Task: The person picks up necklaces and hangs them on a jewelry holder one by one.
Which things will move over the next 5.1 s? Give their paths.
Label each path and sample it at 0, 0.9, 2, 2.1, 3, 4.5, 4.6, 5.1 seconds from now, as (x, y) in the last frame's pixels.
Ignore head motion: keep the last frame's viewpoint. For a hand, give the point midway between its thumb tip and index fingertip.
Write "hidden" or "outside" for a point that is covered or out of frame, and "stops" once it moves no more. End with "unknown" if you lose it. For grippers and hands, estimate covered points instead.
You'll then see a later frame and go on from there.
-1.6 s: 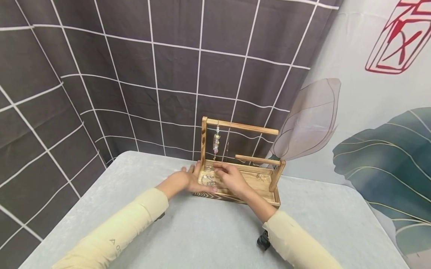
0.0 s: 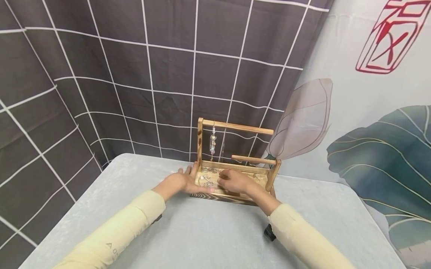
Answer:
thin dark chain necklace: (216, 176) (224, 174) (226, 176) (227, 177) (224, 179) (228, 181) (229, 181) (240, 171)
right hand: (220, 178) (235, 178) (241, 179) (240, 178) (241, 182) (239, 165) (238, 162) (244, 150)

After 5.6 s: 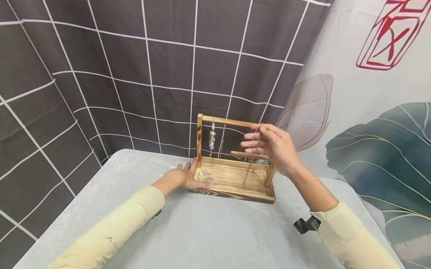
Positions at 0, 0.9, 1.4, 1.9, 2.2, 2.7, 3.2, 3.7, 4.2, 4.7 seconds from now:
thin dark chain necklace: (253, 155) (269, 135) (277, 126) (276, 125) (265, 132) (254, 141) (245, 143) (240, 148) (234, 146) (226, 147)
right hand: (257, 127) (276, 106) (290, 90) (286, 98) (276, 109) (264, 119) (252, 118) (242, 127) (236, 135) (226, 142)

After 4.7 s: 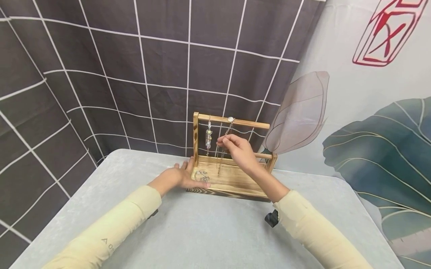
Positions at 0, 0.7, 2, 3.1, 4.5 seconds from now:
silver beaded chain necklace: (203, 177) (203, 177) (203, 177) (202, 177) (219, 177)
right hand: (223, 140) (232, 141) (218, 161) (207, 176) (224, 180)

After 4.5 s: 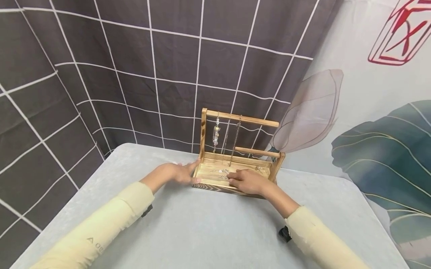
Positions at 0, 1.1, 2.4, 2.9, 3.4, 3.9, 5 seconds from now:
silver beaded chain necklace: (224, 174) (238, 177) (235, 178) (236, 178) (238, 179) (240, 179) (240, 174)
right hand: (229, 178) (246, 179) (242, 180) (243, 179) (247, 177) (255, 176) (248, 163)

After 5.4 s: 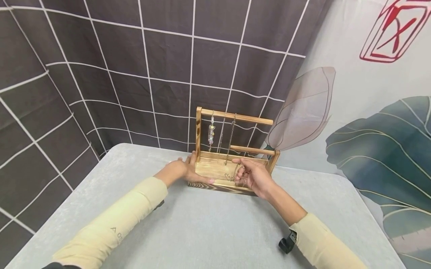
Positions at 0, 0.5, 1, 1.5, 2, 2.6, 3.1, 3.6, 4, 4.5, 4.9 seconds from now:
silver beaded chain necklace: (237, 172) (238, 170) (241, 165) (245, 158) (251, 150) (260, 143) (267, 134) (279, 123) (283, 124) (284, 122) (273, 125)
right hand: (239, 160) (240, 156) (242, 149) (247, 137) (255, 128) (264, 120) (272, 109) (282, 99) (290, 102) (293, 98) (281, 104)

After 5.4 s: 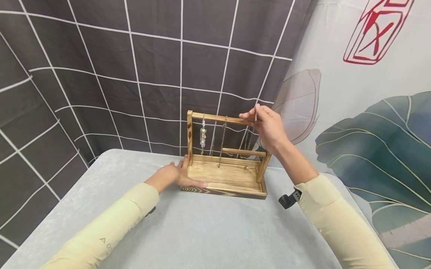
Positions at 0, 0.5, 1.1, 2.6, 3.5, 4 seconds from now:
silver beaded chain necklace: (251, 130) (241, 139) (236, 138) stops
right hand: (257, 109) (243, 123) (234, 134) (235, 146) (219, 167) (217, 178)

